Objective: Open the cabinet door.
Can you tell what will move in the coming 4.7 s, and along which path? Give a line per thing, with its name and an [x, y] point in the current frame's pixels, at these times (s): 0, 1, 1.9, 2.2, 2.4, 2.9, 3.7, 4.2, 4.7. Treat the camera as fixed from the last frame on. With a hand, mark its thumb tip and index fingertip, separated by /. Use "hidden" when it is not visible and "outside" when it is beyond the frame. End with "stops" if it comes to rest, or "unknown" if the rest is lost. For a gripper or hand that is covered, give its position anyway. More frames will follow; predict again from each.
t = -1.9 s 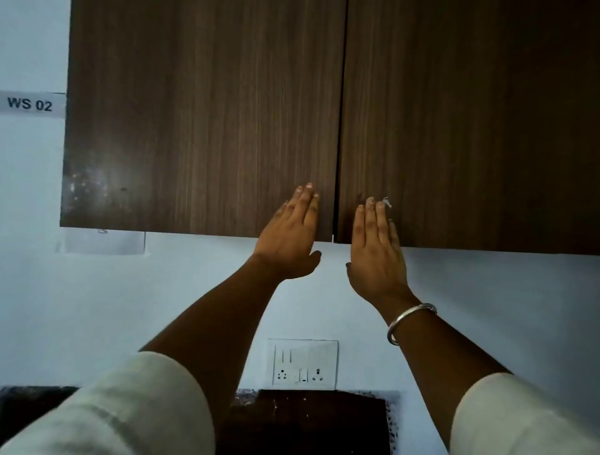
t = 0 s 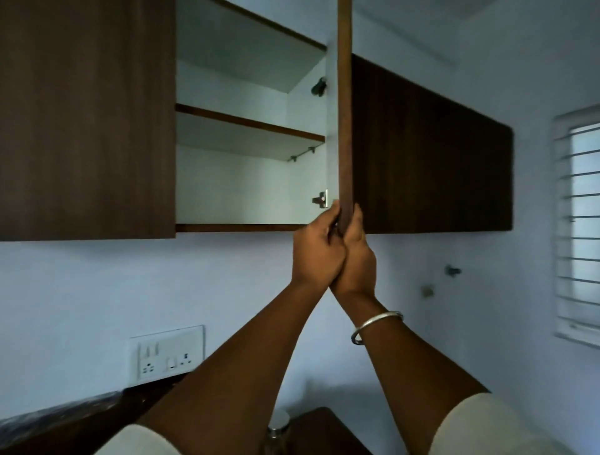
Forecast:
wooden cabinet door: [343, 113] [393, 134] [344, 163] [344, 163] [344, 163] [344, 163] hidden hidden hidden
wooden cabinet door: [86, 120] [86, 120] [86, 120] [86, 120] [27, 123] [45, 107] outside outside hidden
left hand: [340, 222]/[339, 197] [472, 238]/[471, 214] [209, 259]/[212, 216] [171, 242]/[188, 207] [169, 234]/[185, 211] [169, 225]/[177, 206] outside unknown
right hand: [326, 233]/[349, 201] [464, 240]/[498, 202] [214, 257]/[234, 224] [162, 240]/[185, 215] [162, 237]/[178, 218] [163, 240]/[161, 237] outside unknown

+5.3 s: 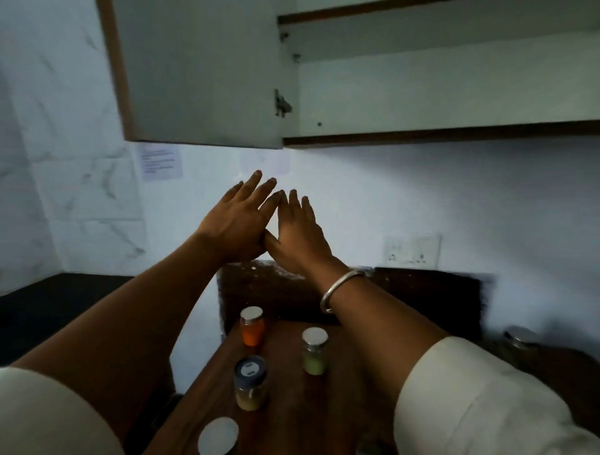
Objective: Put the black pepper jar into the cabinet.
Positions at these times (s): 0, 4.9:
right hand: [258, 227]/[283, 190] [441, 301]/[462, 249]

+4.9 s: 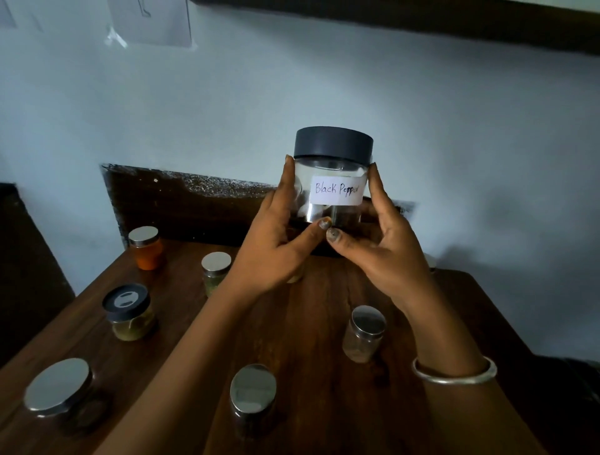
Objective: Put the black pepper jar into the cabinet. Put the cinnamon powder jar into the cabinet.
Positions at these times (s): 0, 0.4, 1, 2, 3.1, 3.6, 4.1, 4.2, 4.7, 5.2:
black pepper jar with dark lid: [332, 176] [290, 134] outside outside outside hidden hidden hidden hidden hidden
right hand: [322, 228]/[369, 158] [301, 189]/[346, 124] [219, 11]/outside outside [218, 59]/[229, 11] [331, 200]/[352, 169] [410, 268]/[420, 253] [419, 271]/[426, 256] [416, 275]/[440, 259] [412, 268]/[429, 261]

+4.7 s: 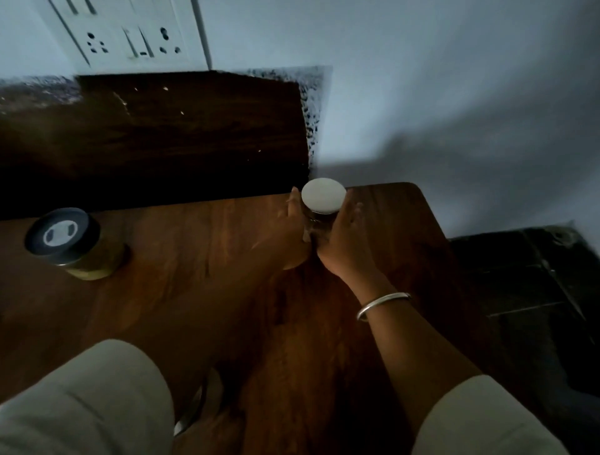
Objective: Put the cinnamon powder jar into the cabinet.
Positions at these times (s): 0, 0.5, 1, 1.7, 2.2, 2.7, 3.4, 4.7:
cinnamon jar with steel lid: [322, 212] [320, 207] [253, 179] hidden hidden hidden hidden hidden
left hand: [321, 230]/[290, 187] [313, 235]/[284, 179] [275, 242]/[193, 132] unknown
right hand: [308, 229]/[353, 188] [298, 220]/[335, 195] [192, 213]/[288, 166] unknown

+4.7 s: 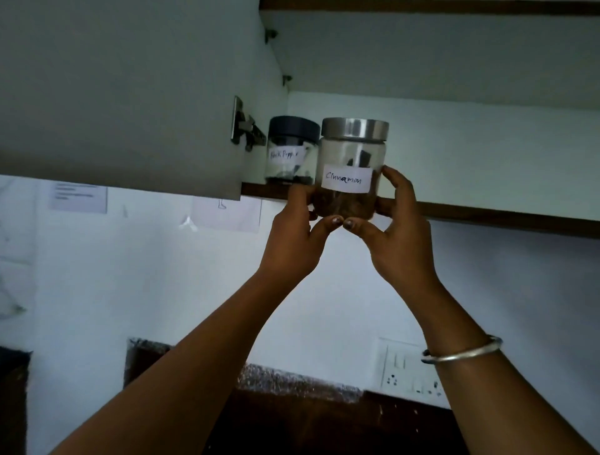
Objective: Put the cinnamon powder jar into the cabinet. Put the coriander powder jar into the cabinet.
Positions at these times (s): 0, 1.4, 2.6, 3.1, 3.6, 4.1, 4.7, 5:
cinnamon jar with steel lid: [350, 169] [342, 155] hidden hidden hidden hidden hidden hidden
left hand: [340, 213]/[320, 187] [337, 203]/[322, 166] outside outside outside outside outside outside
right hand: [341, 220]/[377, 168] [342, 194]/[358, 186] outside outside outside outside outside outside

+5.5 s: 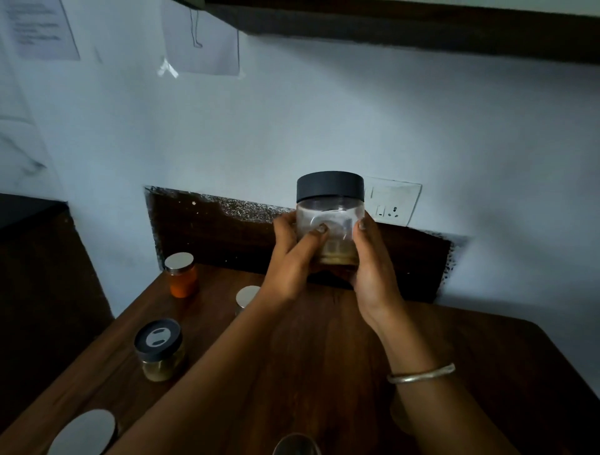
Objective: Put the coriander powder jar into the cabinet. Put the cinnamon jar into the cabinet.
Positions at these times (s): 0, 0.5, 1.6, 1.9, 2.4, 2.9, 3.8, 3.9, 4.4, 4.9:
coriander powder jar with dark lid: [330, 218] [336, 211] [339, 184] [344, 135] outside outside outside outside outside hidden
left hand: [325, 229]/[310, 217] [350, 250]/[298, 186] [318, 215]/[307, 177] [327, 170]/[310, 117] [359, 13]/outside outside [353, 26]/outside [354, 45]/outside [363, 163]/[368, 97] [409, 343]/[401, 284]
right hand: [351, 216]/[342, 204] [343, 236]/[370, 191] [331, 226]/[366, 179] [345, 187]/[391, 132] [369, 29]/outside outside [355, 21]/outside [353, 29]/outside [357, 152]/[375, 100] [403, 335]/[421, 292]

